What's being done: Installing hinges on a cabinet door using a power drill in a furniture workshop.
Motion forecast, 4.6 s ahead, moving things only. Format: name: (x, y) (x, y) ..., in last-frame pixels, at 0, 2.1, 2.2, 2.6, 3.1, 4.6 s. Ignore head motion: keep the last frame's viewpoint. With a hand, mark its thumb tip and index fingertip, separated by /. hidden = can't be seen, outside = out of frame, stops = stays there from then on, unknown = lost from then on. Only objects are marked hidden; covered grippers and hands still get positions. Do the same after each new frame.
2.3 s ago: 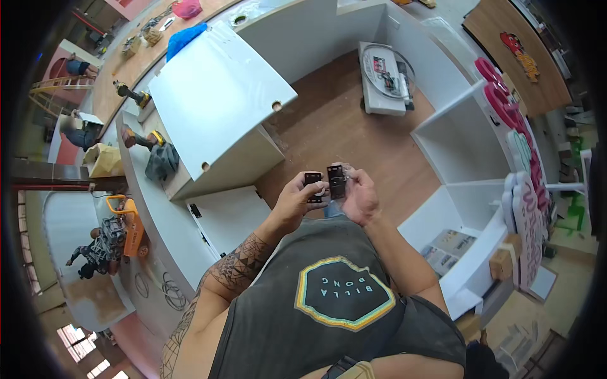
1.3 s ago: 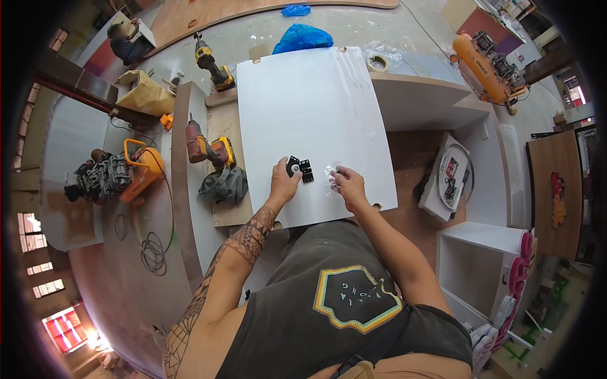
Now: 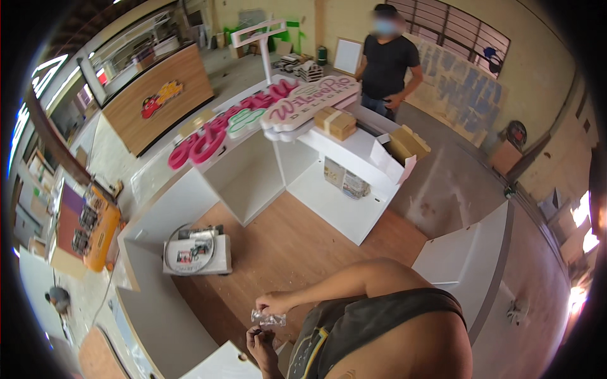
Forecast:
small clear plastic bag: (268, 317) hidden hidden (364, 199) (297, 265) hidden
left hand: (262, 334)/(260, 330) (372, 235)/(368, 236) (367, 242)/(362, 241) (327, 336)/(321, 337) outside outside

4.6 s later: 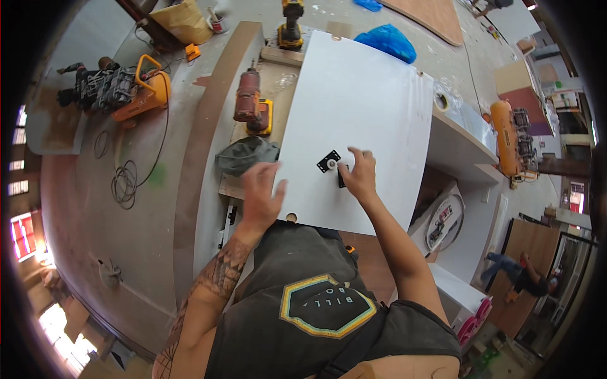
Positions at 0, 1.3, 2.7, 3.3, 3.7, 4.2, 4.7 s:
black hinge plate with white roller: (329, 162) (288, 192) (335, 138) stops
black hinge plate: (342, 176) (375, 198) (367, 158) stops
left hand: (280, 180)/(267, 158) (284, 197)/(284, 186) (284, 209)/(285, 201) (267, 169)/(261, 152) (322, 173)/(332, 150) (351, 127)/(367, 119) (369, 251)/(384, 247)
right hand: (340, 163)/(352, 145) (375, 200)/(377, 200) (366, 164)/(369, 160) (322, 207)/(322, 201) (347, 246)/(349, 241) (377, 320)/(379, 316) outside

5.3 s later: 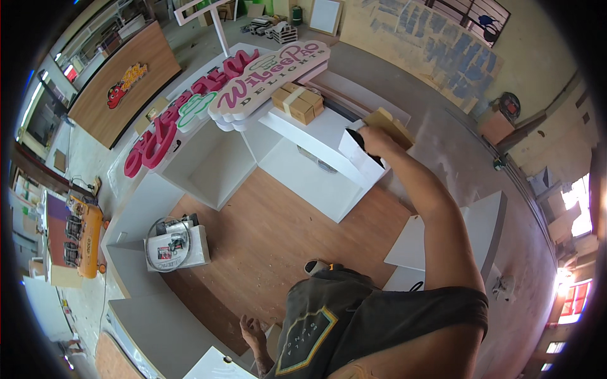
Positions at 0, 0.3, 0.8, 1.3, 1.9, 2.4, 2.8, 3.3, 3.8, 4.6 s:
black hinge plate with white roller: hidden (381, 128) (425, 120) (403, 116) (410, 113) (389, 131) hidden hidden hidden hidden
black hinge plate: hidden hidden hidden hidden (374, 135) (364, 125) (355, 133) (369, 143) (372, 128) (289, 189)
small clear plastic bag: hidden hidden hidden hidden (375, 126) (361, 112) (350, 121) (367, 131) (373, 116) (300, 170)
left hand: (256, 321)/(245, 315) (258, 310)/(254, 306) (302, 223)/(297, 218) (370, 159)/(366, 157) (371, 131)/(369, 128) (365, 120)/(351, 101) (357, 127)/(342, 111) (356, 122)/(359, 123) (360, 97)/(363, 101) (270, 184)/(276, 183)
right hand: (365, 140)/(363, 137) (386, 116)/(382, 112) (424, 109)/(418, 108) (405, 113)/(395, 110) (411, 111)/(403, 107) (378, 120)/(370, 126) (368, 136)/(364, 121) (368, 118)/(367, 119) (373, 103)/(375, 98) (288, 140)/(286, 151)

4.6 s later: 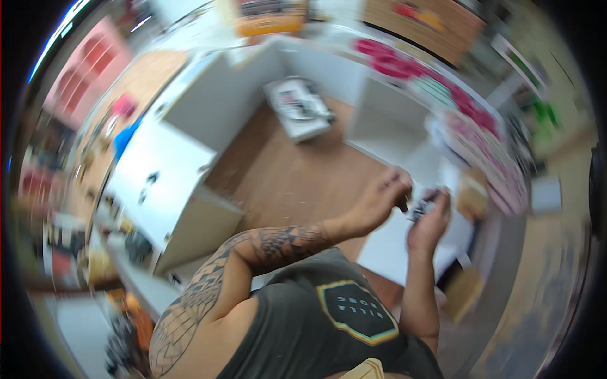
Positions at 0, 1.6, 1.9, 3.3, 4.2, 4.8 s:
black hinge plate: (403, 201) (163, 215) (156, 224) (160, 211) (179, 244) (173, 241)
small clear plastic bag: (420, 208) (285, 104) (497, 210) hidden hidden hidden
left hand: (407, 180)/(408, 186) (154, 213)/(161, 215) (157, 222)/(152, 223) (158, 222)/(153, 222) (178, 250)/(177, 250) (178, 252)/(172, 250)
right hand: (445, 190)/(434, 190) (291, 107)/(295, 106) (492, 229)/(502, 230) (292, 134)/(300, 131) (199, 219)/(199, 217) (187, 239)/(178, 233)

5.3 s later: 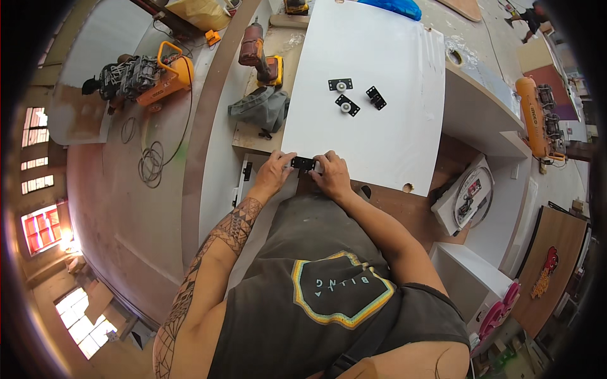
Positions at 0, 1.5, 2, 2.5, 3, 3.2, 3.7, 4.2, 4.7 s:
black hinge plate: (377, 98) (373, 96) (416, 180) (417, 194) (406, 188) stops
left hand: (291, 170)/(294, 155) (286, 165)/(283, 148) (318, 167)/(322, 154) (406, 202)/(406, 188) (397, 186)/(395, 180) (398, 188)/(396, 179) (390, 191)/(396, 178) stops
right hand: (313, 173)/(316, 160) (370, 104)/(377, 90) (424, 183)/(423, 181) (414, 198)/(416, 196) (410, 204)/(419, 197) (403, 197)/(410, 185) stops

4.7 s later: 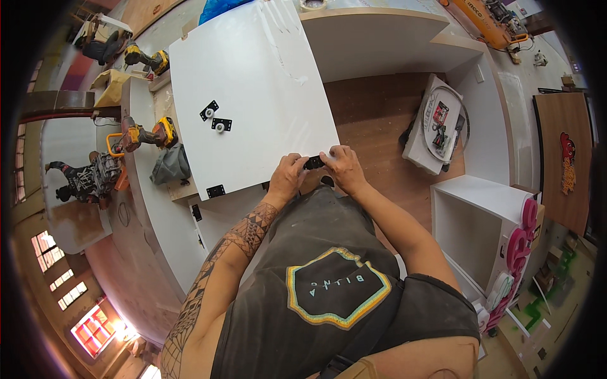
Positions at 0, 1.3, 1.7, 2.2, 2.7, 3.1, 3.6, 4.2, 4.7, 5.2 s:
black hinge plate: (314, 163) (315, 168) (337, 187) (344, 180) (349, 159) (351, 161) (321, 167) (316, 162) (312, 164) (294, 168)
left hand: (306, 172)/(306, 158) (307, 174)/(307, 163) (315, 184)/(316, 171) (312, 184)/(315, 170) (317, 167)/(323, 160) (288, 145)/(287, 144) (292, 146)/(290, 145) (308, 170)/(308, 157) (300, 169)/(296, 155) (178, 163)/(181, 157)
right hand: (328, 167)/(322, 154) (327, 167)/(322, 160) (341, 188)/(340, 186) (353, 185)/(355, 183) (356, 167)/(360, 164) (358, 168)/(362, 167) (334, 172)/(336, 168) (327, 166)/(327, 161) (326, 168)/(327, 159) (236, 163)/(235, 158)

